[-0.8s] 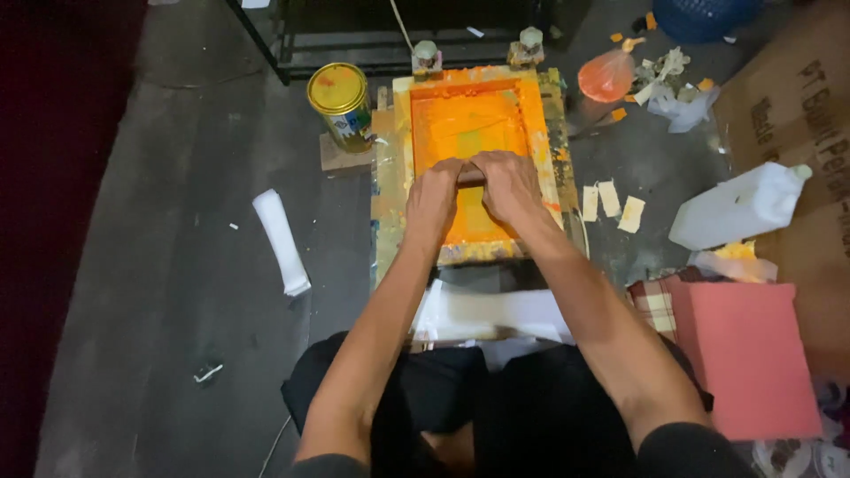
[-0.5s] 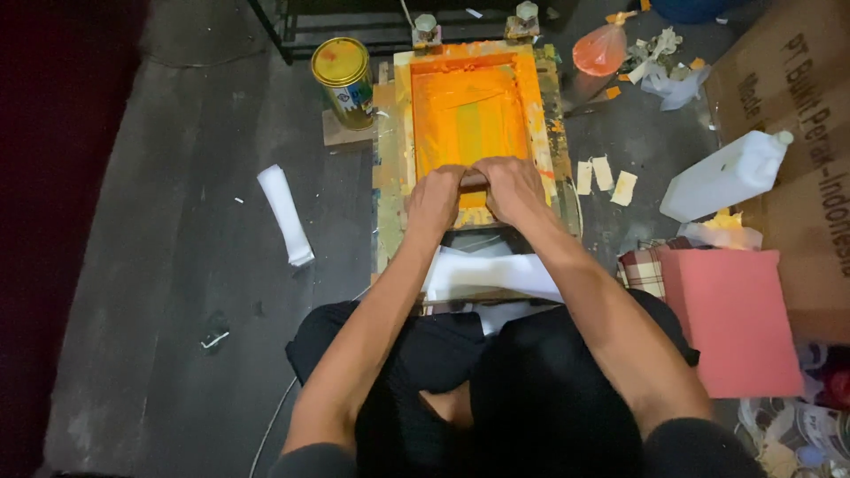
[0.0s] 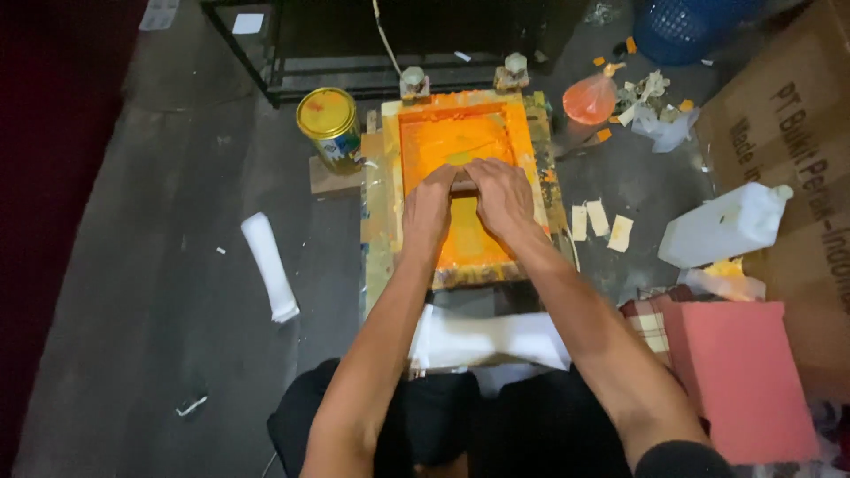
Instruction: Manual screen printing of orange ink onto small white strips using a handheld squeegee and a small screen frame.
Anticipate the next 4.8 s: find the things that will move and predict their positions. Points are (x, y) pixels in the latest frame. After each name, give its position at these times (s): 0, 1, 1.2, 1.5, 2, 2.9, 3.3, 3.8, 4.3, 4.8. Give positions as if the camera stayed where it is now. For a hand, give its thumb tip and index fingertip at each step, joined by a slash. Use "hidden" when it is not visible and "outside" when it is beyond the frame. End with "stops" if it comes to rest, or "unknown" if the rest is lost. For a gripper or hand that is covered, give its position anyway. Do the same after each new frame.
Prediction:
wooden squeegee: (464, 185) (468, 205) (461, 179) (464, 202) (466, 234) (471, 252) (466, 198) (463, 213) (471, 233) (466, 194)
left hand: (457, 187)/(460, 174) (447, 212)/(466, 197) (439, 188)/(455, 176) (448, 209)/(457, 198) (445, 243)/(450, 243) (449, 260)/(458, 253) (439, 209)/(461, 197) (441, 219)/(457, 211) (447, 244)/(457, 241) (446, 199)/(451, 202)
right hand: (487, 186)/(465, 169) (495, 208)/(484, 212) (486, 180)/(476, 183) (487, 204)/(481, 212) (494, 237)/(489, 246) (494, 252)/(492, 259) (491, 203)/(483, 205) (487, 215)/(481, 221) (499, 234)/(486, 234) (485, 191)/(481, 200)

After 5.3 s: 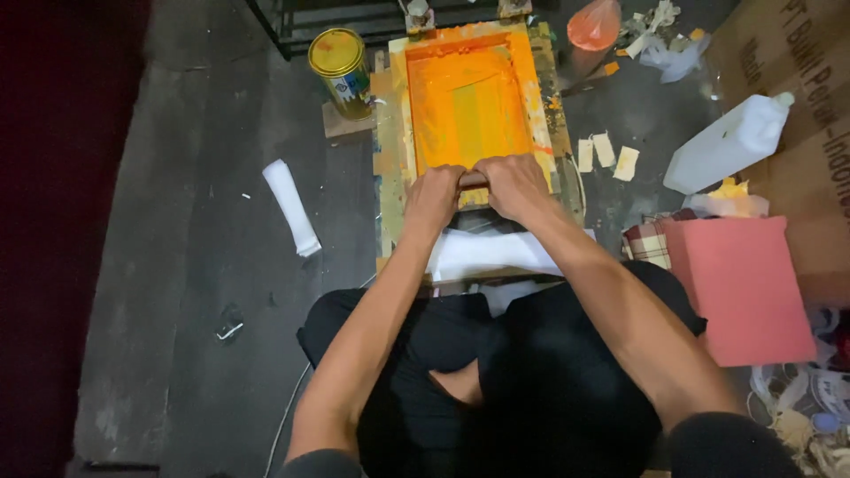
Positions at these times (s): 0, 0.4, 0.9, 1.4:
wooden squeegee: (473, 179) (533, 130) (542, 140) (539, 144)
left hand: (452, 192)/(457, 187) (466, 172)/(440, 142) (475, 183)/(432, 148) (408, 160)/(414, 154)
right hand: (495, 188)/(492, 185) (528, 152)/(546, 138) (531, 154)/(554, 138) (582, 137)/(575, 133)

